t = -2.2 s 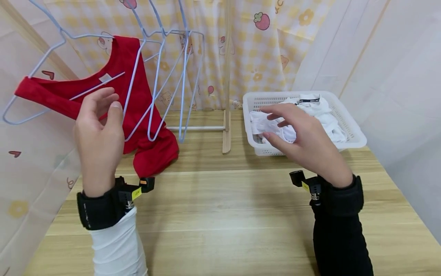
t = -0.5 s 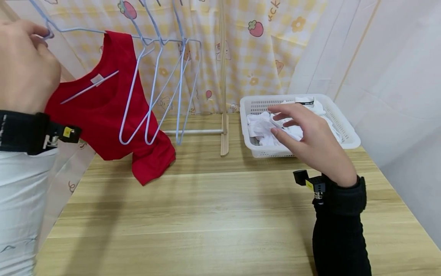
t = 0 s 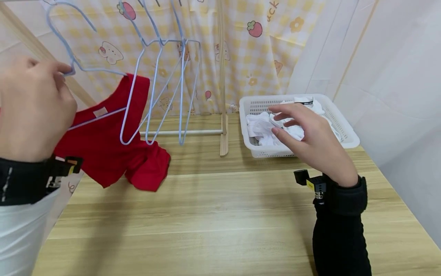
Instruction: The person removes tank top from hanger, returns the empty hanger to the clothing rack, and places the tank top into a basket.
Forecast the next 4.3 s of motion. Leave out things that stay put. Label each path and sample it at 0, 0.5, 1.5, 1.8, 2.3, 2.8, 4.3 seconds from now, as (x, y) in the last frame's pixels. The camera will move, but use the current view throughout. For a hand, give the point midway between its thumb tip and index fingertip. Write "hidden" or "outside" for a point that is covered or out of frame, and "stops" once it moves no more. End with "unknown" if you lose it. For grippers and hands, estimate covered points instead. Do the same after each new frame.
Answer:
red tank top: (110, 143) (122, 163) (216, 179) (243, 178) (237, 180) (235, 177) (247, 184)
light blue wire hanger: (81, 96) (105, 136) (212, 138) (241, 130) (228, 134) (215, 130) (209, 100)
left hand: (53, 68) (88, 123) (197, 124) (224, 113) (213, 120) (194, 116) (181, 111)
right hand: (270, 120) (271, 120) (298, 114) (315, 111) (287, 123) (299, 112) (259, 139)

